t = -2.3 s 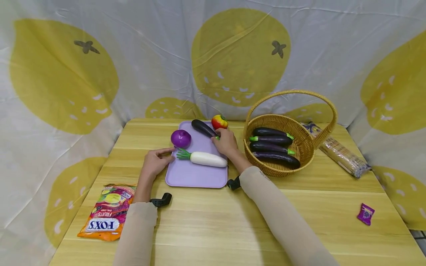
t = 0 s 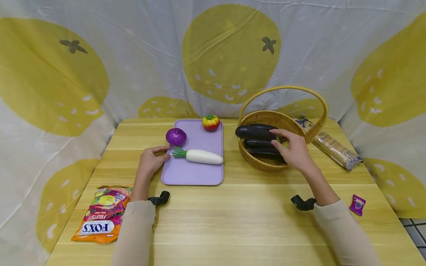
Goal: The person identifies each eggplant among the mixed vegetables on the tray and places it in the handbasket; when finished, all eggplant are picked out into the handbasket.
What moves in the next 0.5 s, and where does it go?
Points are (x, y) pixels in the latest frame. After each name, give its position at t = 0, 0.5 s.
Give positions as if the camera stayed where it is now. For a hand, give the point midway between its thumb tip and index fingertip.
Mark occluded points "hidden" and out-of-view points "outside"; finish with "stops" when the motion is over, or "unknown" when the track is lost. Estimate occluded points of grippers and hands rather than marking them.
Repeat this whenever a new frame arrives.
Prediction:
dark purple eggplant: (256, 133) (268, 138)
right hand: (267, 137) (279, 141)

